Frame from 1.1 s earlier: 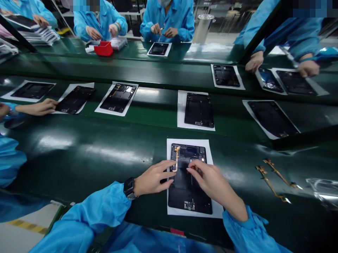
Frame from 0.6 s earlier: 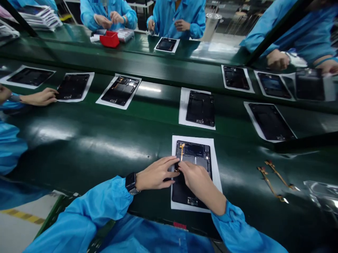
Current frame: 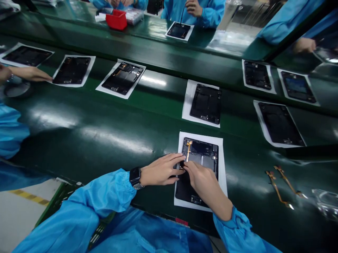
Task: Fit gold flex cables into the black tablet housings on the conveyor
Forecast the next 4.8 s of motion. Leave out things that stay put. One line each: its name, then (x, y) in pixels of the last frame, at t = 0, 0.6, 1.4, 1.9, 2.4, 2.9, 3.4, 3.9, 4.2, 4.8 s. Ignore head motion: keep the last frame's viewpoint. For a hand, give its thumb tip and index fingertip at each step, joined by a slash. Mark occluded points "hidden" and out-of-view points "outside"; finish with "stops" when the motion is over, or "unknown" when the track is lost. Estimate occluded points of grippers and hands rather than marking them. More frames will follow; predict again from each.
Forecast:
black tablet housing on white sheet: (198, 174) (198, 174) (198, 174) (192, 171) (204, 104) (194, 100) stops
black tablet housing on white sheet: (205, 104) (205, 104) (205, 104) (205, 104) (205, 104) (177, 94) (175, 88) (183, 157) (196, 178) (198, 183)
gold flex cable: (188, 153) (188, 153) (188, 152) (182, 154) (186, 120) (190, 88) stops
gold flex cable: (276, 190) (276, 190) (276, 190) (276, 190) (274, 174) (270, 170) (265, 175) (266, 171) (283, 209) (198, 161)
left hand: (178, 179)/(185, 172) (178, 178)/(185, 172) (177, 181)/(184, 173) (192, 138)/(191, 138) (225, 85)/(223, 79) (178, 114)/(180, 110) (171, 99)/(172, 102) (186, 194)/(185, 193) (203, 223)/(199, 215) (187, 170)/(192, 168)
right hand: (190, 167)/(185, 168) (190, 168)/(185, 167) (188, 167)/(182, 164) (245, 165)/(240, 165) (272, 172)/(269, 172) (269, 169)/(264, 166) (283, 176)/(279, 174) (289, 182)/(285, 181) (290, 204)/(281, 198) (204, 151)/(201, 153)

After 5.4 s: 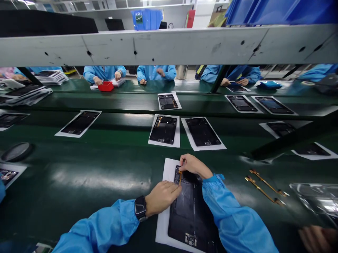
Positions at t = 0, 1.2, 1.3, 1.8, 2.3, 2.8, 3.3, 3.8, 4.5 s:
left hand: (177, 193)/(181, 189) (177, 194)/(181, 191) (177, 194)/(181, 192) (178, 195)/(180, 193) (178, 196)/(181, 194) (178, 202)/(180, 195) (169, 204)/(172, 199) (170, 211)/(175, 202) (170, 211)/(174, 203)
right hand: (180, 170)/(182, 166) (181, 170)/(184, 167) (182, 170)/(185, 167) (181, 170)/(184, 166) (181, 170)/(184, 166) (196, 181)/(192, 182) (183, 196)/(177, 199) (181, 200)/(177, 196) (174, 194)/(175, 197)

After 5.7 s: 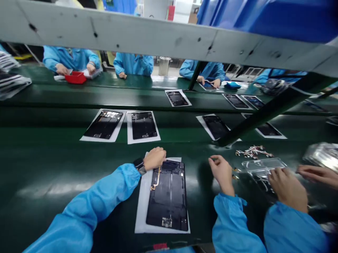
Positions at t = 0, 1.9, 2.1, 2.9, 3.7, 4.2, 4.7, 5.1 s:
black tablet housing on white sheet: (167, 195) (148, 125) stops
black tablet housing on white sheet: (144, 125) (171, 194) stops
gold flex cable: (158, 176) (142, 119) stops
gold flex cable: (235, 177) (191, 182) (180, 187) (161, 171) (162, 170) (161, 174) (161, 174) (162, 171)
left hand: (165, 159)/(163, 160) (181, 238)/(176, 238) (181, 232)/(173, 208) (157, 181)/(159, 179) (157, 184)/(160, 182) (159, 187)/(161, 185) (159, 188)/(161, 186) (159, 192)/(162, 185)
right hand: (207, 159)/(208, 160) (196, 180)/(195, 176) (180, 186)/(180, 189) (161, 163)/(161, 161) (162, 163)/(164, 158) (163, 164)/(165, 159) (163, 164)/(166, 158) (173, 161)/(167, 161)

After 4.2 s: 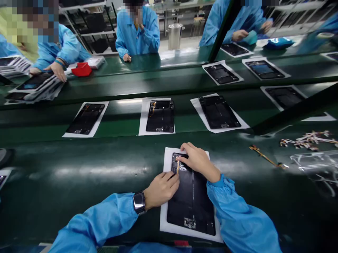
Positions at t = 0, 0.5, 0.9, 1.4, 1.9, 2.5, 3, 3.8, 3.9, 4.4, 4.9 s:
gold flex cable: (177, 167) (177, 167) (178, 163) (181, 167) (184, 166) (183, 167) (187, 168) (189, 166) (189, 166) (188, 167) (184, 161)
left hand: (176, 184)/(178, 182) (176, 185)/(178, 182) (177, 189)/(179, 181) (169, 195)/(175, 188) (173, 197)/(177, 183) (170, 194)/(173, 176) stops
right hand: (179, 157)/(182, 152) (179, 158)/(182, 151) (191, 156)/(184, 155) (188, 185)/(182, 185) (187, 181)/(183, 178) (182, 188)/(177, 186) (179, 189)/(177, 185) (176, 188)/(175, 184) (176, 190)/(174, 186) (176, 185)/(176, 185) (175, 185)/(172, 183)

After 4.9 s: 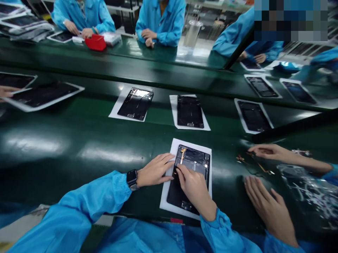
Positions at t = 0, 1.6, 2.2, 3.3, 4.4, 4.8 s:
black tablet housing on white sheet: (190, 111) hidden (174, 109) (188, 175) (183, 181) (183, 181)
gold flex cable: (182, 156) (180, 102) stops
gold flex cable: (260, 166) hidden (245, 156) (226, 167) (186, 165) (176, 155)
right hand: (180, 171)/(176, 170) (284, 161)/(278, 158) (262, 156)/(258, 151) (255, 167)/(250, 165) (193, 154)/(189, 153) (178, 148)/(177, 151)

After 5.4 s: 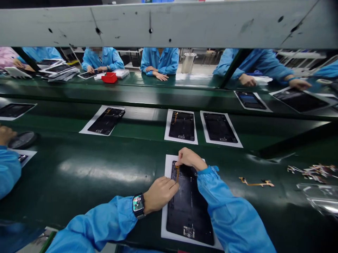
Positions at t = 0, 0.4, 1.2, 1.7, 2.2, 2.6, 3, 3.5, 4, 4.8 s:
left hand: (176, 188)/(178, 187) (175, 188)/(178, 185) (174, 188)/(177, 187) (175, 191)/(179, 188) (176, 191)/(178, 189) (177, 194)/(178, 190) (176, 196)/(178, 189) (170, 203)/(175, 198) (167, 202)/(172, 198) (167, 205)/(172, 198)
right hand: (176, 165)/(180, 162) (177, 166)/(181, 161) (177, 166)/(180, 162) (179, 166)/(181, 161) (178, 166)/(181, 161) (178, 166)/(181, 161) (193, 162)/(188, 165) (192, 194)/(188, 191) (177, 193)/(174, 193) (178, 194)/(174, 191)

